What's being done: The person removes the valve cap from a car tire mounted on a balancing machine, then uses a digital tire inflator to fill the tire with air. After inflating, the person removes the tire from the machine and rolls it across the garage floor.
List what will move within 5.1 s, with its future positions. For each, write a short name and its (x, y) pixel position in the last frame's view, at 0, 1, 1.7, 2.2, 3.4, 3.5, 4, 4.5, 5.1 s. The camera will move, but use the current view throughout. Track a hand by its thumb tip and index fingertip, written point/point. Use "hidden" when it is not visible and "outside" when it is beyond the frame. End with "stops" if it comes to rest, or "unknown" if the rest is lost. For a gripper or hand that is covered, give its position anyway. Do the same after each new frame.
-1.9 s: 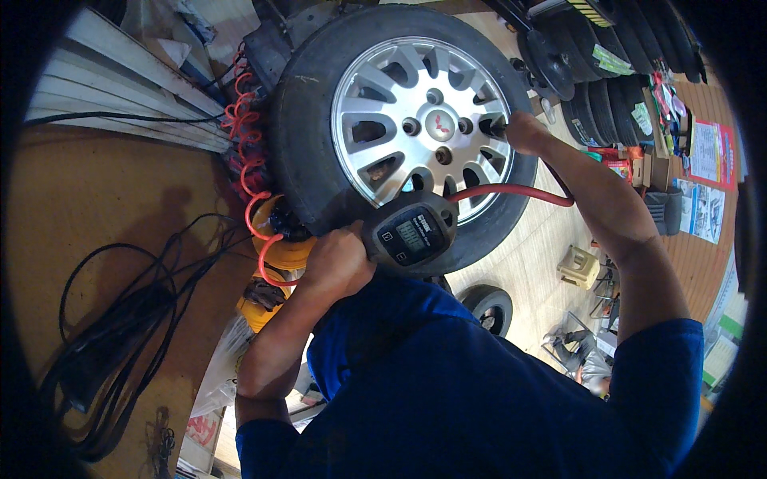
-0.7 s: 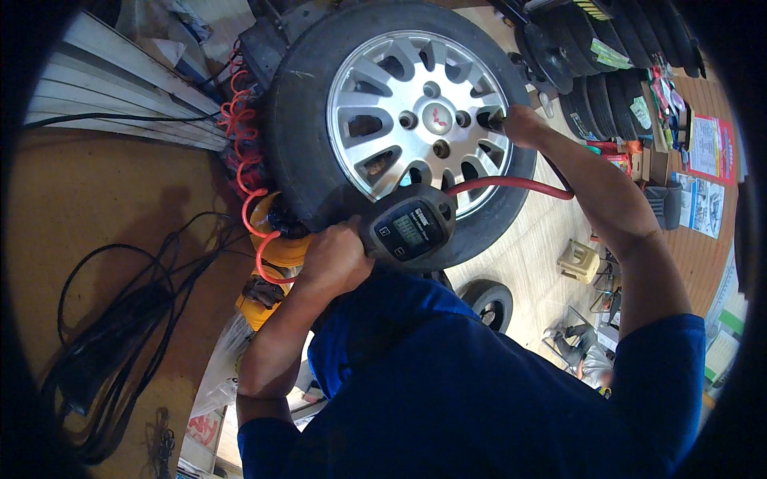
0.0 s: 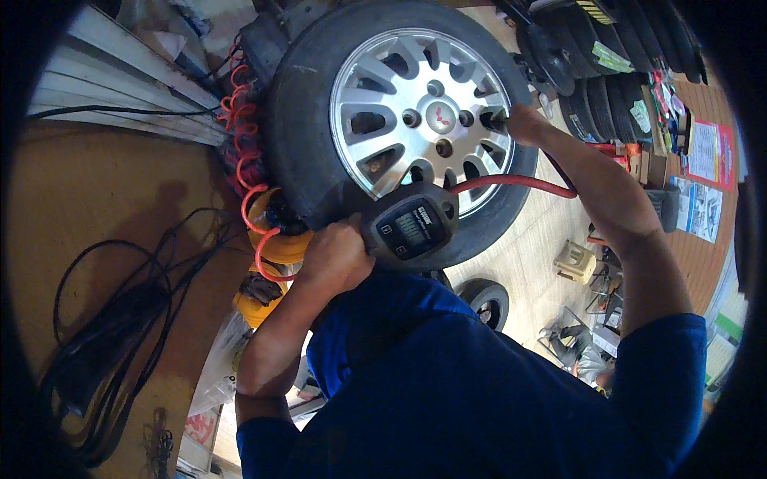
digital tire inflator with red hose: (410, 226) (421, 228) (405, 216) (401, 219) (415, 233) (422, 230) (456, 206) (448, 217) (426, 233)
left hand: (368, 246)/(360, 230) (371, 244)/(364, 231) (366, 255)/(370, 228) (365, 256)/(372, 230) (372, 248)/(365, 228) (377, 248)/(371, 227) (376, 250)/(375, 231) (378, 249)/(375, 238) (371, 255)/(363, 230)
right hand: (518, 130)/(518, 130) (521, 128)/(523, 131) (516, 124)/(516, 124) (510, 124)/(514, 125) (511, 124)/(521, 126) (503, 126)/(517, 123) (534, 119)/(535, 119) (530, 126)/(531, 119) (523, 127)/(525, 126)

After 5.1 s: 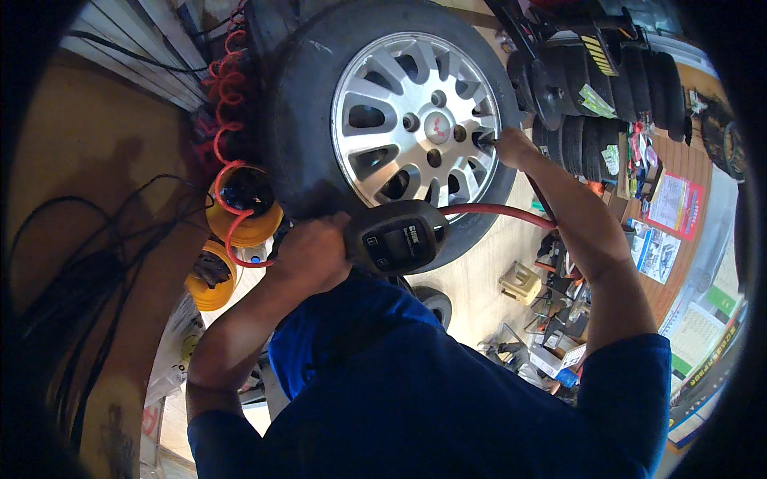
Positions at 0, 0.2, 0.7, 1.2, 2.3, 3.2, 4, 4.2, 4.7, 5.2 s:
digital tire inflator with red hose: (397, 238) (403, 240) (419, 251) (417, 254) (421, 257) (418, 256) (411, 240) (411, 239) (407, 228) (405, 229)
left hand: (345, 253)/(340, 227) (344, 255)/(341, 231) (355, 251)/(355, 237) (366, 251)/(359, 236) (361, 253)/(358, 237) (365, 251)/(358, 238) (366, 246)/(361, 230) (366, 245)/(361, 228) (369, 237)/(363, 223) (369, 245)/(365, 228)

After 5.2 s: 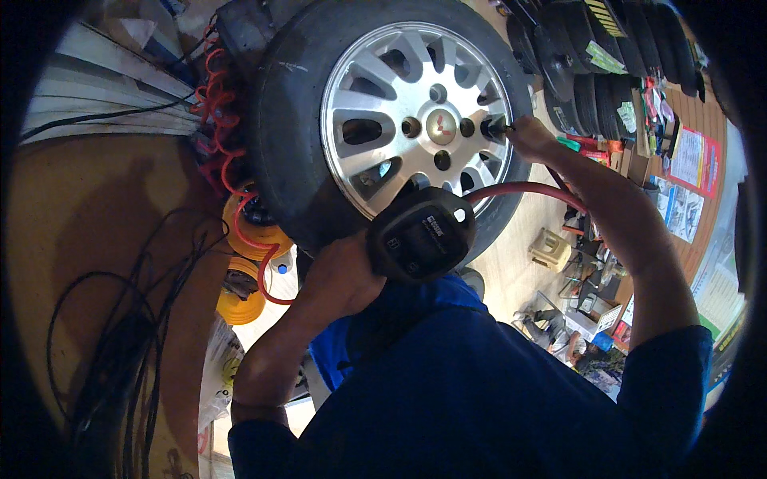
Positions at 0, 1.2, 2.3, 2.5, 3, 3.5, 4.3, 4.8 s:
digital tire inflator with red hose: (422, 235) (416, 235) (417, 239) (417, 239) (417, 240) (418, 240) (417, 242) (391, 245)
left hand: (384, 265)/(378, 246) (381, 263)/(375, 242) (382, 266)/(374, 248) (381, 267)/(374, 249) (382, 265)/(375, 249) (379, 269)/(373, 250) (382, 266)/(372, 250) (374, 272)/(364, 256)

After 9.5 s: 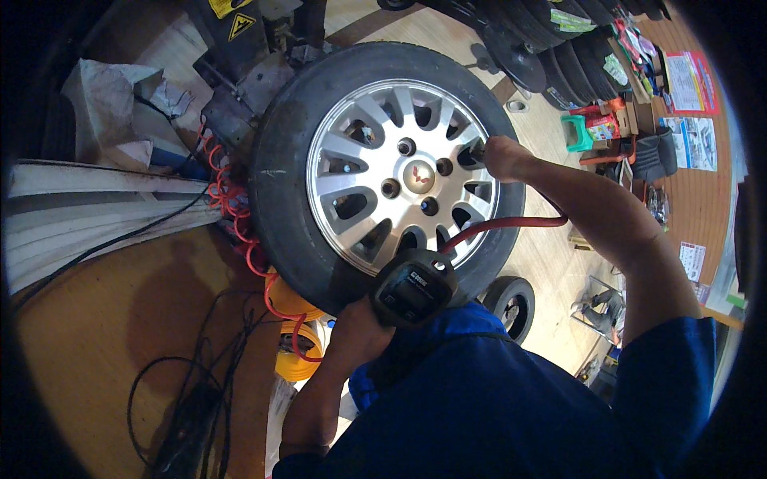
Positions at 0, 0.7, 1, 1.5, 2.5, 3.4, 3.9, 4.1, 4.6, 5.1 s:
digital tire inflator with red hose: (413, 287) (416, 287) (417, 288) (416, 287) (394, 251) (389, 254) (421, 286) (429, 288) (433, 291) (431, 295)
left hand: (397, 317)/(385, 312) (395, 320)/(383, 307) (395, 321)/(384, 309) (393, 321)/(382, 311) (384, 303)/(371, 278) (384, 302)/(375, 283) (401, 320)/(390, 306) stops

